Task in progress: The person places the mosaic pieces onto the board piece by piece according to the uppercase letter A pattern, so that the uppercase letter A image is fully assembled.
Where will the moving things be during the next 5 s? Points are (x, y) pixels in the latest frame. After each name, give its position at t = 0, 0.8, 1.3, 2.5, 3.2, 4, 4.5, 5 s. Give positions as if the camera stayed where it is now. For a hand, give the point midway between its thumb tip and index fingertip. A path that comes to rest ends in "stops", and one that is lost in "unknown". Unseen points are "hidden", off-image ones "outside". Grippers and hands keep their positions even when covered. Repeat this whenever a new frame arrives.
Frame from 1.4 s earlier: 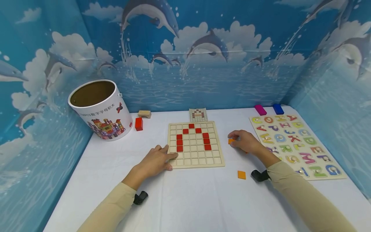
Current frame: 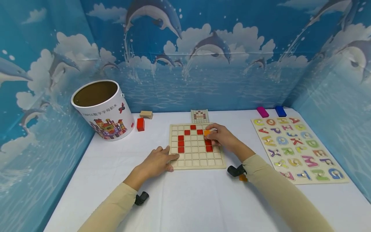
orange square mosaic tile: (207, 133) (187, 144) stops
orange square mosaic tile: (249, 152) (249, 152) (249, 152) (250, 150) (240, 138) (196, 140) (194, 143) (194, 143)
right hand: (212, 132) (195, 142) (253, 140) (252, 149) (244, 138) (200, 140) (200, 143) (228, 149)

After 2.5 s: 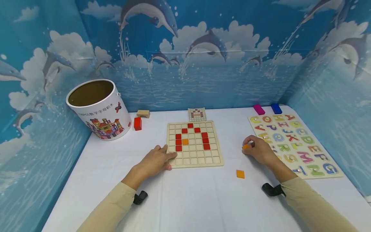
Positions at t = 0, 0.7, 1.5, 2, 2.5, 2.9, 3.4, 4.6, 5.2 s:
orange square mosaic tile: (246, 147) (237, 136) (193, 138) (192, 141) stops
orange square mosaic tile: (241, 174) (241, 174) (241, 174) (241, 174) (241, 174) (241, 174) (240, 174) (224, 134) (199, 140)
right hand: (249, 146) (241, 136) (198, 138) (197, 142) (225, 147) (243, 172) (245, 176) (230, 133) (205, 141)

